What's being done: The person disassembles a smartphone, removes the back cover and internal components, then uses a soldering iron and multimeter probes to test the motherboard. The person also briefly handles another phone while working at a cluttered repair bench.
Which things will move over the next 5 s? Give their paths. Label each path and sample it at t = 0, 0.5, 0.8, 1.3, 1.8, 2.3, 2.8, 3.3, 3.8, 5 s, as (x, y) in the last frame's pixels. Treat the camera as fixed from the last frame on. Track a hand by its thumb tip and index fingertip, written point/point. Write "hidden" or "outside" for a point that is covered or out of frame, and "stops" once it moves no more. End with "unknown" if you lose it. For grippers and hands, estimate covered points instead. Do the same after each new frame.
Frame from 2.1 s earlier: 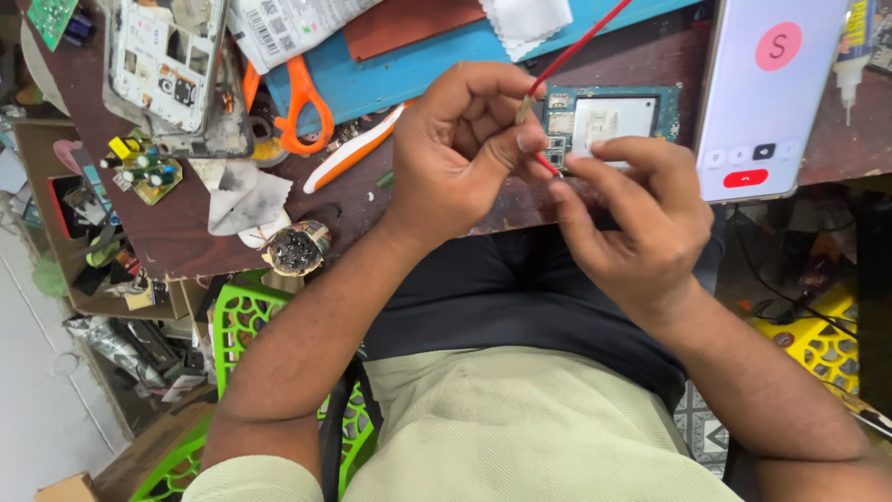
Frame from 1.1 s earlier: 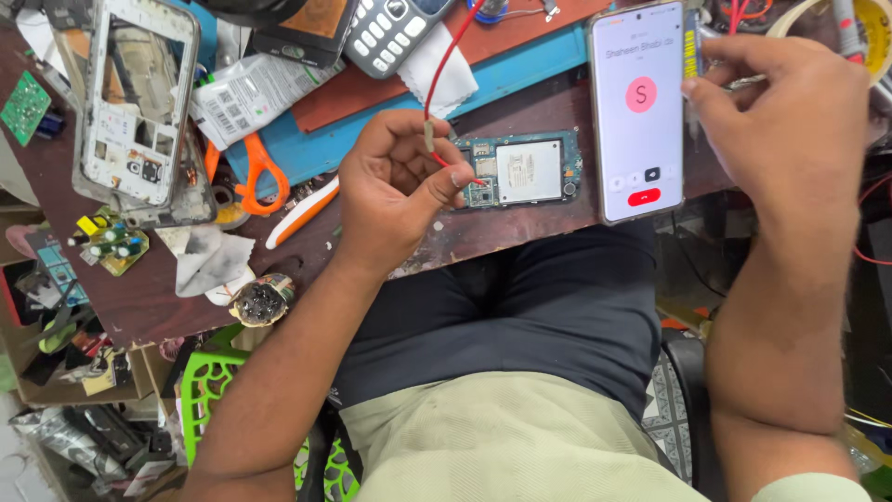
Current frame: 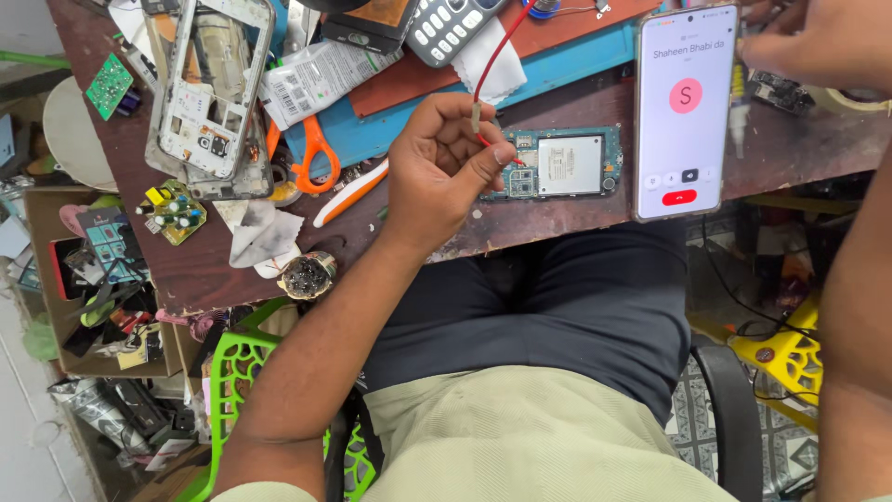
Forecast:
red wire with taped joint: (492, 63) (500, 73) (495, 62) (502, 83) (577, 105) (575, 107) (575, 106) (581, 107) (575, 106) (600, 60)
flux syringe: (739, 72) (831, 157) (828, 187) (673, 180) (661, 154) (641, 150) (634, 149) (667, 140) (654, 144) hidden
left hand: (509, 149)/(489, 118) (510, 145)/(491, 112) (503, 132)/(481, 102) (501, 137)/(489, 112) (529, 148)/(517, 138) (531, 145)/(518, 141) (531, 145)/(518, 141) (537, 151)/(522, 142) (528, 147)/(516, 142) (519, 149)/(507, 142)
right hand: (726, 37)/(737, 10) (781, 62)/(793, 82) (805, 69)/(798, 100) (869, 175)/(739, 208) (860, 187)/(706, 192) (825, 174)/(701, 186) (813, 170)/(697, 187) (810, 130)/(732, 175) (791, 135)/(706, 175) unknown

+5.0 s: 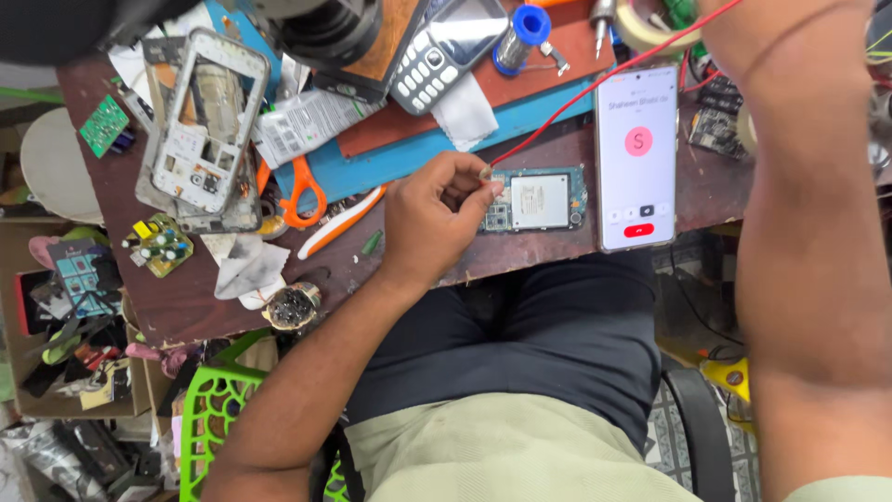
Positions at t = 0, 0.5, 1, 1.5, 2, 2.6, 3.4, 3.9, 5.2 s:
red wire with taped joint: (564, 107) (568, 115) (570, 127) (561, 116) (551, 126) (546, 136) (544, 139) stops
soldering iron: hidden hidden outside (818, 134) (647, 254) (572, 285) (568, 284) (574, 282) (582, 284)

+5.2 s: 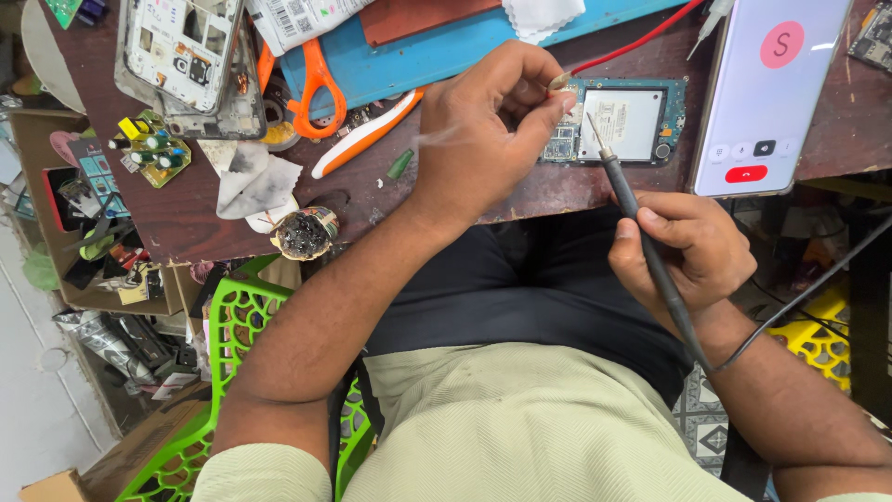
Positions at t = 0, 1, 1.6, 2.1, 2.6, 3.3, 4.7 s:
right hand: (624, 215)/(650, 220) (612, 213)/(638, 220) (610, 210)/(638, 218) (611, 211)/(637, 217) (634, 216)/(669, 216) (633, 219)/(657, 219) (629, 217)/(654, 217)

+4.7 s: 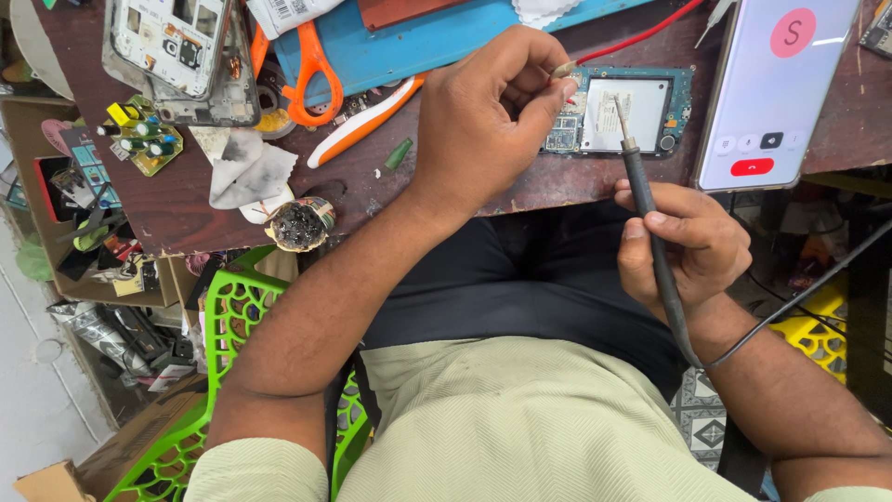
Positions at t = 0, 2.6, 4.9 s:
red wire with taped joint: (634, 40) outside outside
left hand: (572, 81)/(564, 71) (544, 91)/(540, 46) (561, 85)/(562, 39)
right hand: (631, 211)/(657, 211) outside outside

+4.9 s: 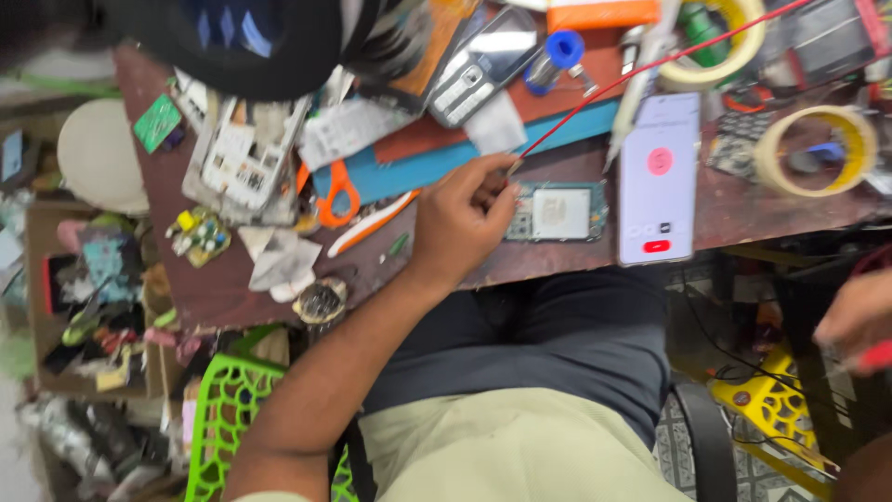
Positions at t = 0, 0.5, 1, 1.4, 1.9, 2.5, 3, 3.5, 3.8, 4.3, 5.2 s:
red wire with taped joint: (574, 112) (560, 123) (564, 127) (562, 128) (560, 127) (563, 125) (571, 116) (570, 116) (575, 107) (569, 114) (570, 114)
grey and red multimeter probe: (875, 357) (712, 293) (605, 305) (601, 307) (593, 307) (590, 307) (584, 300) (577, 300) (571, 300) (572, 304) (571, 308)
right hand: outside/(880, 336) (674, 265)/(646, 259) (546, 251)/(560, 245) (548, 251)/(565, 252) (542, 250)/(559, 252) (541, 249)/(557, 250) (538, 248)/(550, 245) (533, 249)/(543, 242) (528, 251)/(540, 245) (529, 252)/(541, 249) (530, 254)/(543, 254)

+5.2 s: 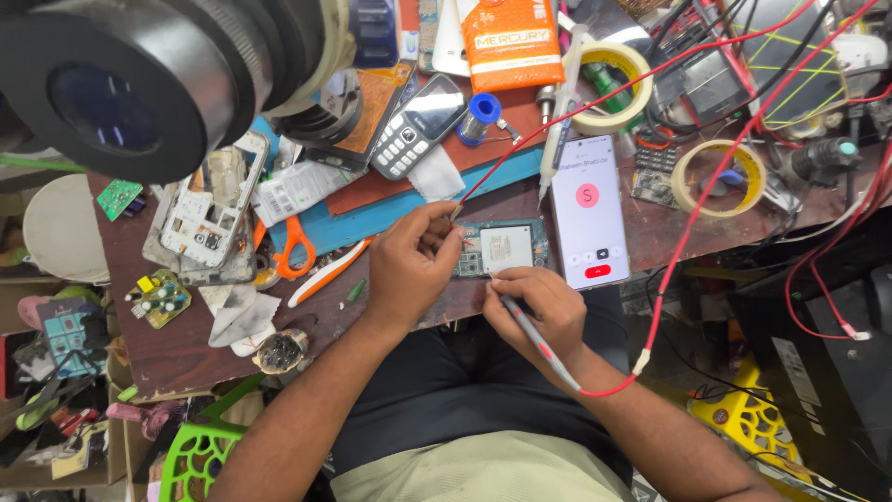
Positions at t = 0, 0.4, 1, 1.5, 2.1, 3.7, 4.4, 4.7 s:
red wire with taped joint: (505, 158) (500, 162) (490, 161) (466, 178) stops
grey and red multimeter probe: (534, 336) (540, 337) (539, 335) (549, 342) (559, 328) (546, 328) stops
left hand: (461, 231)/(455, 204) (467, 229)/(460, 202) (464, 226)/(455, 199) (464, 242)/(461, 232) (479, 287)/(478, 268) (486, 285)/(490, 247) (479, 279)/(481, 252) (479, 278)/(479, 253)
right hand: (490, 288)/(502, 286) (494, 288)/(508, 288) (494, 285)/(506, 284) (500, 290)/(514, 290) (513, 289)/(521, 274) (502, 289)/(510, 281) stops

